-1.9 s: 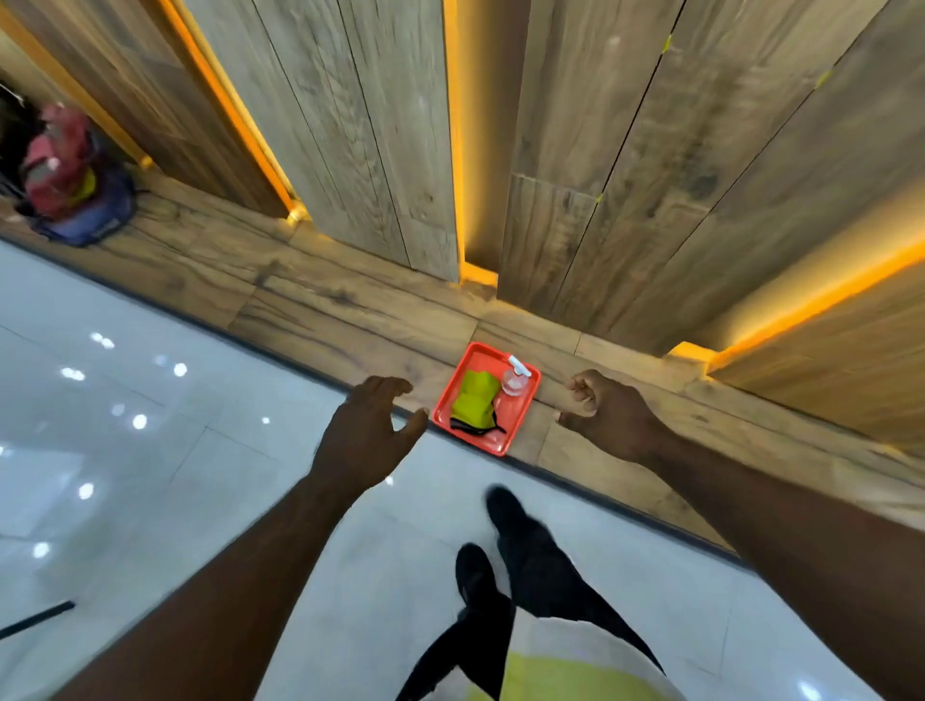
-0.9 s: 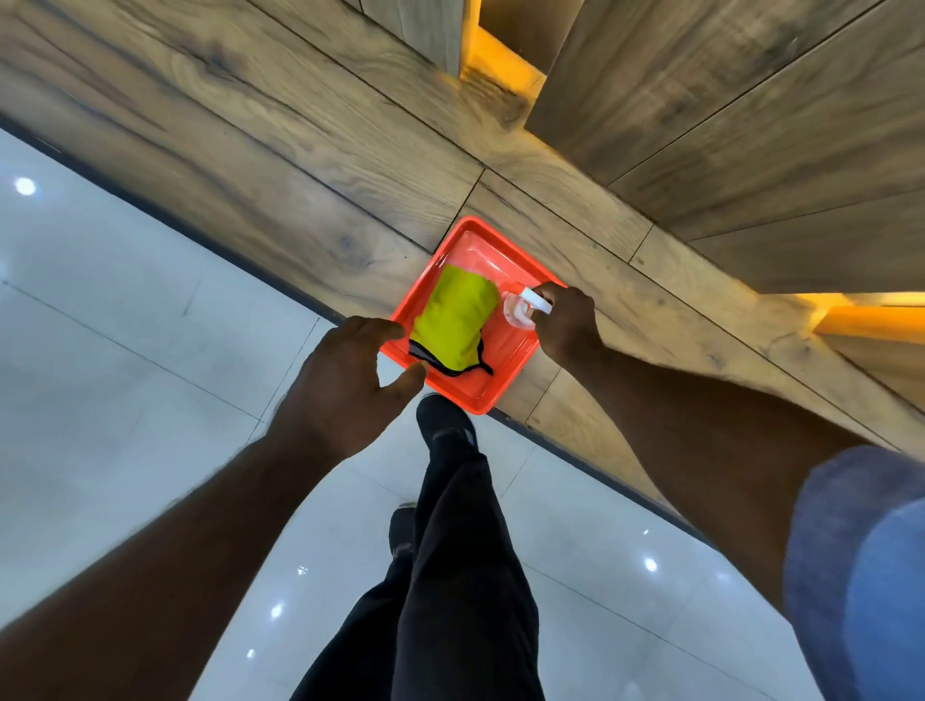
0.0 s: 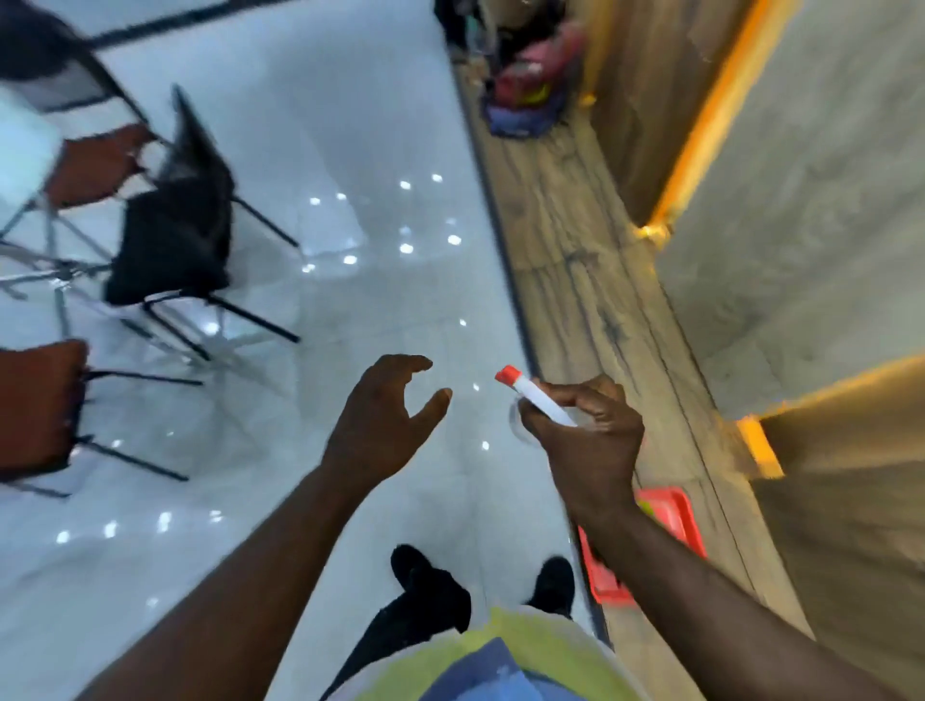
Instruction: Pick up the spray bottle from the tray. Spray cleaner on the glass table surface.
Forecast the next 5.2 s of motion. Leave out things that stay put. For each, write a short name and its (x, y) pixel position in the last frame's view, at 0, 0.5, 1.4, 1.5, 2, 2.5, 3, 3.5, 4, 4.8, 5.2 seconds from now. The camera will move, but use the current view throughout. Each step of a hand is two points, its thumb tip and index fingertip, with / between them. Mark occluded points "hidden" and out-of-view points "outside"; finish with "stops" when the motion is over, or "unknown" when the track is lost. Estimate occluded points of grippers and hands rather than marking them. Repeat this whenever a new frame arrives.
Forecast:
clear spray bottle with white and red trigger: (538, 413) outside outside outside outside outside outside outside outside outside (7, 231)
left hand: (434, 391)/(415, 362) outside outside outside outside outside outside outside outside outside outside
right hand: (507, 401)/(514, 383) outside outside outside outside outside outside outside outside outside outside

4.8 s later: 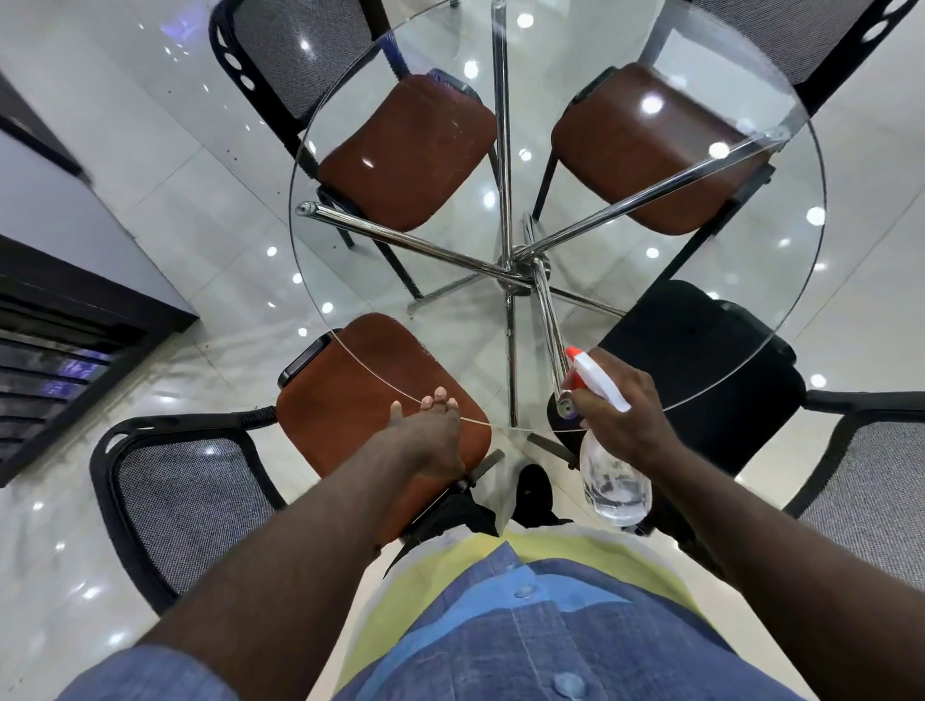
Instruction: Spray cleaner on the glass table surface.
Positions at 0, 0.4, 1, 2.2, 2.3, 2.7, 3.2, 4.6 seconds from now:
clear spray bottle with white and red trigger: (610, 454) (631, 462) (662, 518) (689, 545) (705, 536) (773, 491) (763, 400) outside
left hand: (460, 473)/(452, 395) (457, 471)/(452, 396) (459, 466)/(452, 396) (473, 449)/(469, 409) (491, 435)/(492, 389) (572, 405)/(570, 350) (591, 395)/(577, 349) (679, 467)/(716, 395)
right hand: (575, 390)/(572, 389) (611, 399)/(609, 398) (617, 452)/(617, 454) (650, 459)/(650, 462) (662, 453)/(664, 458) (731, 425)/(732, 422) (706, 347)/(709, 342) outside

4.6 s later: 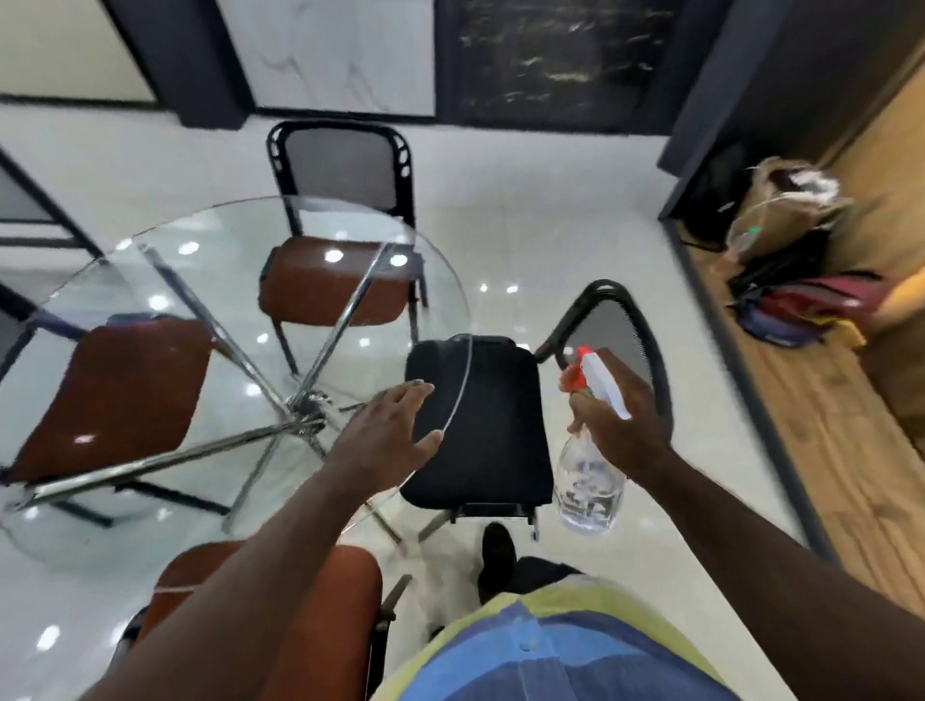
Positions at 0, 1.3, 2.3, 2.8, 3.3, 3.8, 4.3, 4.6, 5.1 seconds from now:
clear spray bottle with white and red trigger: (591, 457) outside (799, 149) (680, 122) (572, 114) (499, 131) (439, 170) (428, 182) (433, 196)
left hand: (448, 429)/(435, 377) (907, 302)/(900, 262) (718, 145)/(690, 131) (613, 147)/(585, 151) (536, 142)/(510, 147) (509, 170)/(490, 188) (473, 243)/(455, 272) (477, 256)/(458, 286) (480, 260)/(456, 287)
right hand: (589, 398)/(579, 388) outside (765, 132)/(766, 125) (649, 114)/(637, 111) (550, 112)/(539, 114) (483, 138)/(475, 146) (427, 193)/(424, 193) (421, 212)/(417, 208) (430, 230)/(428, 220)

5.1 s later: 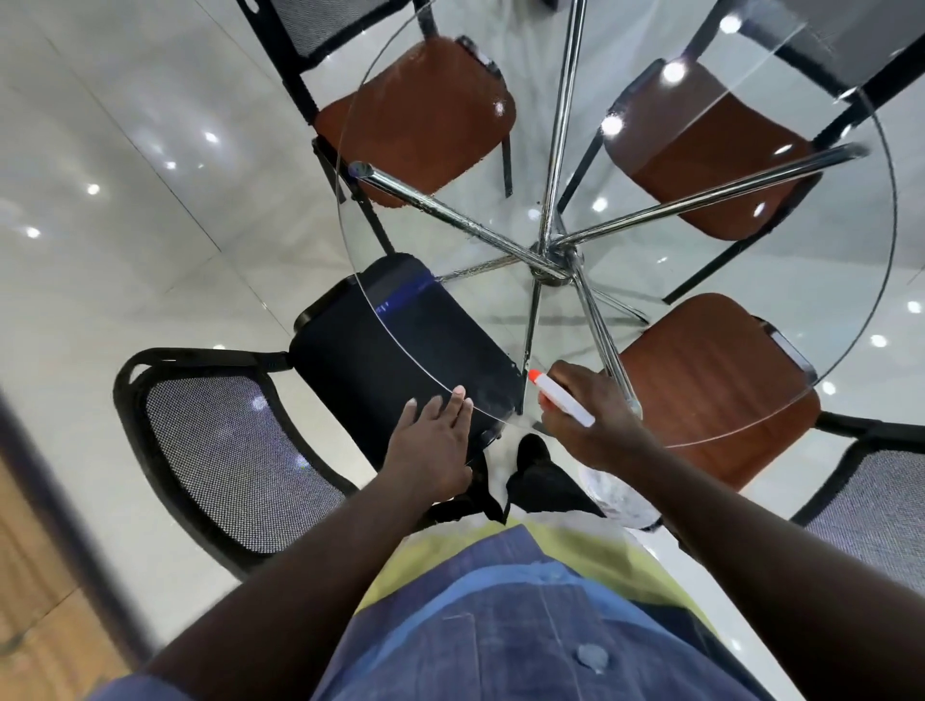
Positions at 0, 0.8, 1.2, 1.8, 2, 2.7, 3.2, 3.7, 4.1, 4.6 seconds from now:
clear spray bottle with white and red trigger: (604, 468) (619, 461) (659, 487) (660, 546) (636, 531) (713, 562) (747, 501) (737, 447) (791, 507) (779, 566)
left hand: (473, 461)/(466, 391) (477, 451)/(469, 390) (479, 452)/(470, 389) (478, 452)/(471, 389) (480, 451)/(470, 389) (541, 444)/(538, 381) (549, 428)/(548, 365) (546, 415)/(539, 353) (571, 428)/(566, 366) (583, 435)/(581, 373)
right hand: (551, 410)/(557, 407) (584, 384)/(587, 386) (635, 409)/(640, 407) (618, 464)/(625, 469) (596, 472)/(599, 470) (692, 474)/(697, 478) (720, 423)/(726, 420) (712, 370)/(716, 367) (767, 425)/(776, 425) (748, 481)/(753, 491)

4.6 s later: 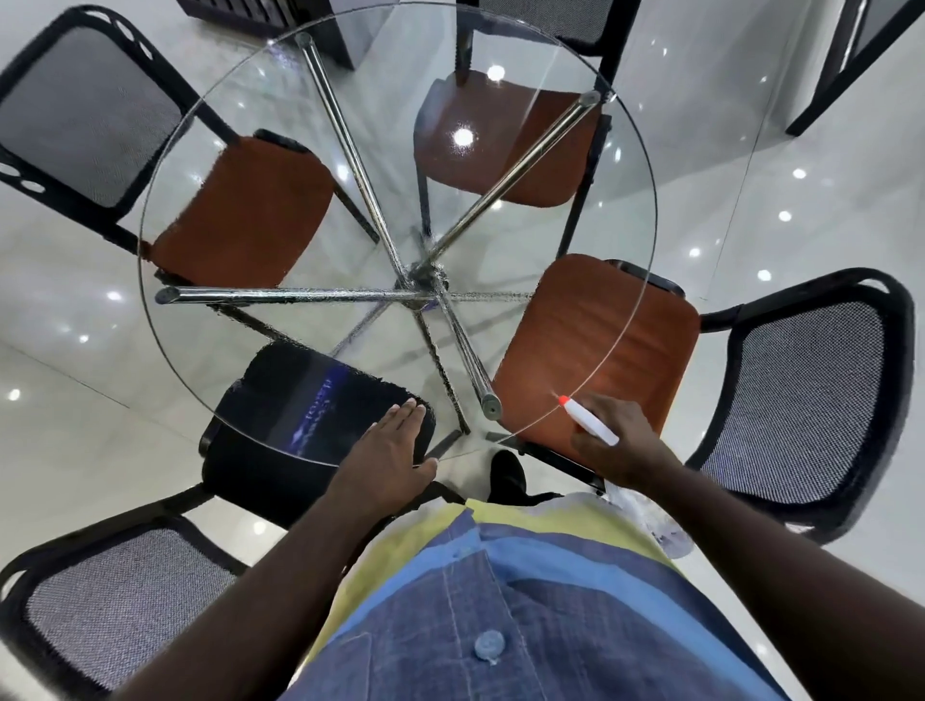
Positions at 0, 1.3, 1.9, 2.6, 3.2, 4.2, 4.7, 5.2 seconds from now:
clear spray bottle with white and red trigger: (632, 497) (630, 406) (660, 482) (686, 519) outside outside outside outside
left hand: (435, 452)/(417, 396) (439, 433)/(417, 376) (469, 430)/(455, 372) (493, 418)/(495, 343) outside outside outside outside
right hand: (581, 431)/(590, 437) (587, 341)/(583, 328) (615, 414)/(618, 418) (691, 460)/(701, 438) outside outside outside outside

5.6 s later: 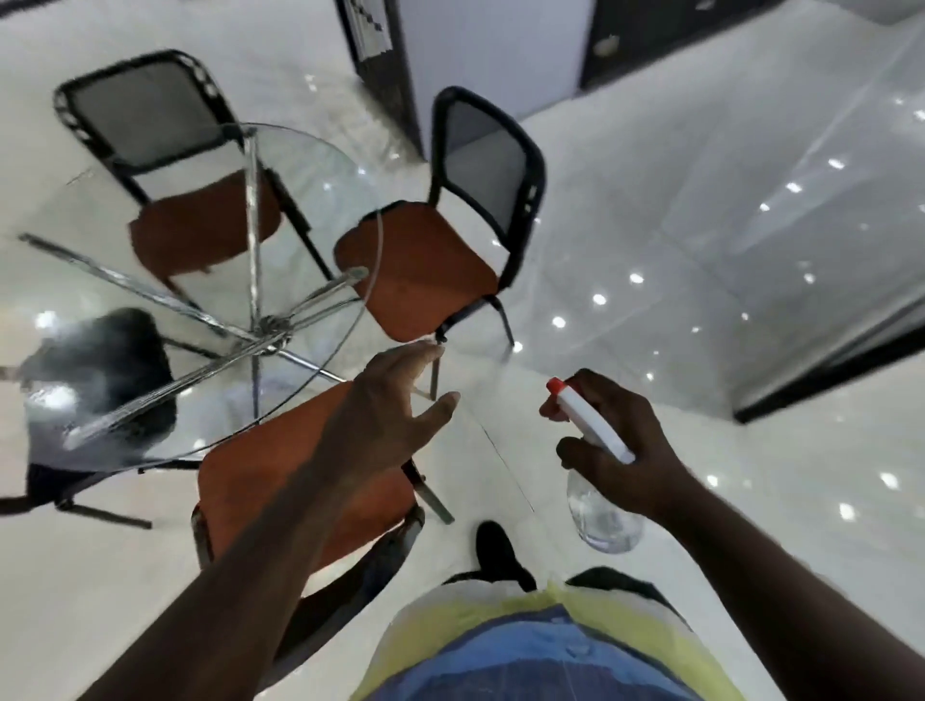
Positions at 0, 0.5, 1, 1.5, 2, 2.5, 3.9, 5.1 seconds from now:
clear spray bottle with white and red trigger: (601, 486) (500, 322) (453, 258) (396, 257) (371, 250) (357, 252) (378, 210) (423, 222)
left hand: (453, 399)/(439, 354) (370, 334)/(335, 310) (354, 328)/(314, 327) (350, 370)/(299, 371) (351, 365)/(299, 377) (355, 366)/(300, 379) (358, 331)/(311, 335) (378, 322)/(330, 323)
right hand: (573, 442)/(560, 403) (459, 308)/(442, 289) (406, 262)/(394, 253) (353, 275)/(345, 266) (333, 274)/(328, 271) (309, 283)/(306, 277) (334, 220)/(331, 216) (384, 244)/(382, 240)

